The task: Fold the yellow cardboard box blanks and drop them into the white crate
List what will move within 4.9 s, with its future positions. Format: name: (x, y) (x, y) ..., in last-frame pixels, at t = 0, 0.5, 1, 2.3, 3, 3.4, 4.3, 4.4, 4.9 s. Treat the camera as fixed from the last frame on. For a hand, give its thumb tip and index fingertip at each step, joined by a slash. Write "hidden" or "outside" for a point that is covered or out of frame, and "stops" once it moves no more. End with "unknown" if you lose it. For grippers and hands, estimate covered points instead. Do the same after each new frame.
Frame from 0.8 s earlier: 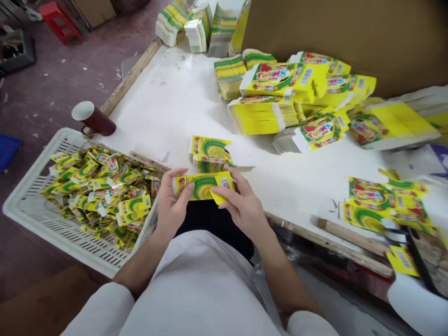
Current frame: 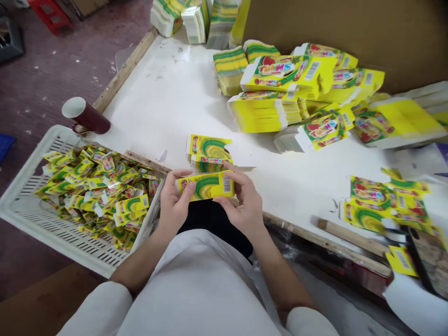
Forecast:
yellow cardboard box blank: (210, 149) (211, 147) (179, 182) (211, 199) (201, 187) (205, 188) (207, 192) (208, 193) (212, 190)
right hand: (213, 197)/(216, 176) (225, 163)/(226, 145) (195, 211)/(201, 194) (212, 217)/(211, 171) (217, 205)/(209, 192) (221, 203)/(211, 193) (222, 207)/(213, 198) (223, 205)/(215, 197) (220, 201)/(230, 167)

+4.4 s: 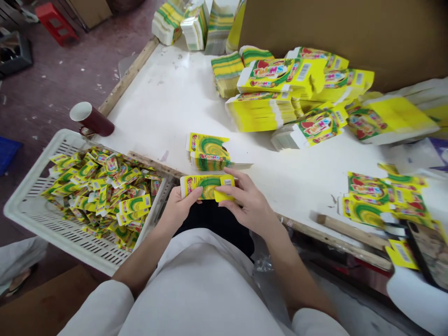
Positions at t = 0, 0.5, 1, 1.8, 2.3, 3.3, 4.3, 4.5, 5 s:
yellow cardboard box blank: (208, 188) (212, 184) (112, 174) hidden hidden hidden hidden hidden hidden
yellow cardboard box blank: (208, 147) (208, 147) (210, 147) (190, 167) (180, 172) (209, 186) (198, 183) stops
left hand: (203, 186)/(202, 196) (208, 185)/(208, 189) (120, 180)/(89, 179) (189, 173)/(189, 158) (163, 173)/(195, 154) (217, 209)/(214, 172) (196, 180)/(183, 170) (197, 179)/(185, 170) (194, 177)/(185, 170)
right hand: (222, 200)/(214, 191) (219, 194)/(228, 162) (222, 160)/(226, 140) (204, 181)/(210, 162) (194, 197)/(205, 182) (220, 200)/(234, 168) (211, 198)/(209, 174) (215, 204)/(206, 189) (214, 200)/(207, 191)

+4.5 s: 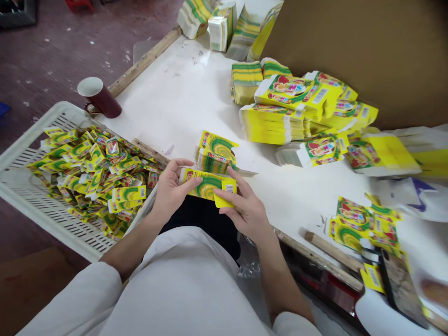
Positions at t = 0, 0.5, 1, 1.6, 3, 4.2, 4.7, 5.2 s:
yellow cardboard box blank: (209, 185) (207, 183) (210, 185) (119, 160) (119, 154) stops
yellow cardboard box blank: (218, 147) (218, 147) (218, 147) (218, 147) (206, 191) (209, 183) (213, 187) (209, 186)
left hand: (205, 178)/(193, 167) (201, 176)/(193, 167) (203, 177)/(195, 170) (124, 157)/(103, 146) (186, 200)/(200, 163) (204, 183)/(194, 170) (204, 182)/(196, 169) (201, 180)/(193, 169)
right hand: (218, 205)/(212, 189) (217, 202)/(211, 191) (215, 199)/(224, 177) (224, 168)/(238, 143) (229, 193)/(215, 186) (221, 195)/(235, 170) (220, 205)/(218, 185) (219, 210)/(216, 192)

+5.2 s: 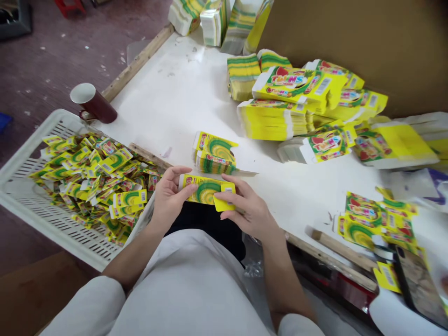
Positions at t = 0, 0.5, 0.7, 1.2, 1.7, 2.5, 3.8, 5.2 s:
yellow cardboard box blank: (207, 190) (195, 190) (130, 170) hidden hidden hidden hidden hidden
yellow cardboard box blank: (215, 148) (215, 148) (215, 148) (214, 151) (184, 181) (189, 181) (202, 179) (211, 197)
left hand: (198, 184)/(190, 172) (178, 178)/(173, 168) (120, 164)/(103, 152) (198, 177)/(190, 159) (184, 177)/(196, 167) unknown
right hand: (219, 214)/(214, 195) (210, 201)/(229, 163) (226, 166)/(237, 144) (224, 168)/(227, 149) (206, 195)/(201, 190) (195, 204)/(203, 184) (214, 195)/(217, 182) (209, 207)/(208, 173)

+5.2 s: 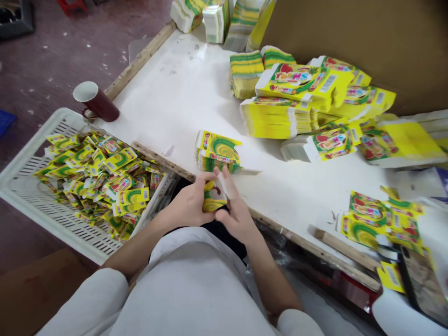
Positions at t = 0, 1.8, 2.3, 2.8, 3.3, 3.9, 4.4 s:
yellow cardboard box blank: (214, 195) (123, 165) hidden hidden hidden hidden hidden
yellow cardboard box blank: (219, 147) (219, 147) (217, 146) (207, 160) (196, 167) (184, 178) (214, 178)
left hand: (214, 212)/(219, 185) (122, 161)/(114, 155) (176, 167)/(173, 156) (207, 171)/(201, 155) (203, 165)/(203, 162) (173, 168)/(195, 165) (200, 174)/(211, 168)
right hand: (212, 205)/(211, 170) (228, 173)/(241, 150) (233, 162)/(233, 147) (214, 176)/(227, 157) (214, 183)/(219, 173) (200, 207)/(209, 191) (220, 193)/(222, 194)

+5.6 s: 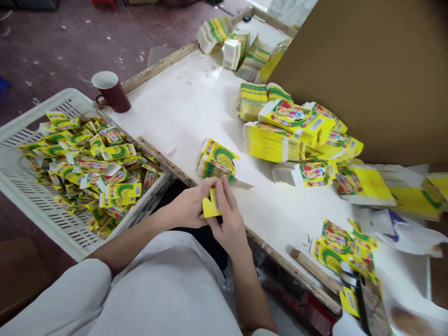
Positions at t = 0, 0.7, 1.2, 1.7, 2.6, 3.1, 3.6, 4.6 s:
yellow cardboard box blank: (212, 204) (212, 191) (211, 190) (139, 156) hidden hidden hidden hidden
yellow cardboard box blank: (219, 156) (219, 156) (219, 156) (219, 156) (186, 180) (211, 183) (207, 198) (213, 190)
left hand: (216, 217)/(228, 187) (207, 182)/(203, 172) (206, 178)/(202, 175) (141, 149)/(133, 144) (190, 177)/(203, 171) (203, 179)/(206, 178) (208, 214)/(215, 183) (210, 199)/(199, 177)
right hand: (205, 211)/(218, 183) (221, 209)/(216, 195) (215, 206)/(217, 194) (222, 180)/(240, 160) (195, 200)/(206, 193) (216, 196)/(211, 190) (222, 206)/(240, 187) (221, 203)/(239, 182)

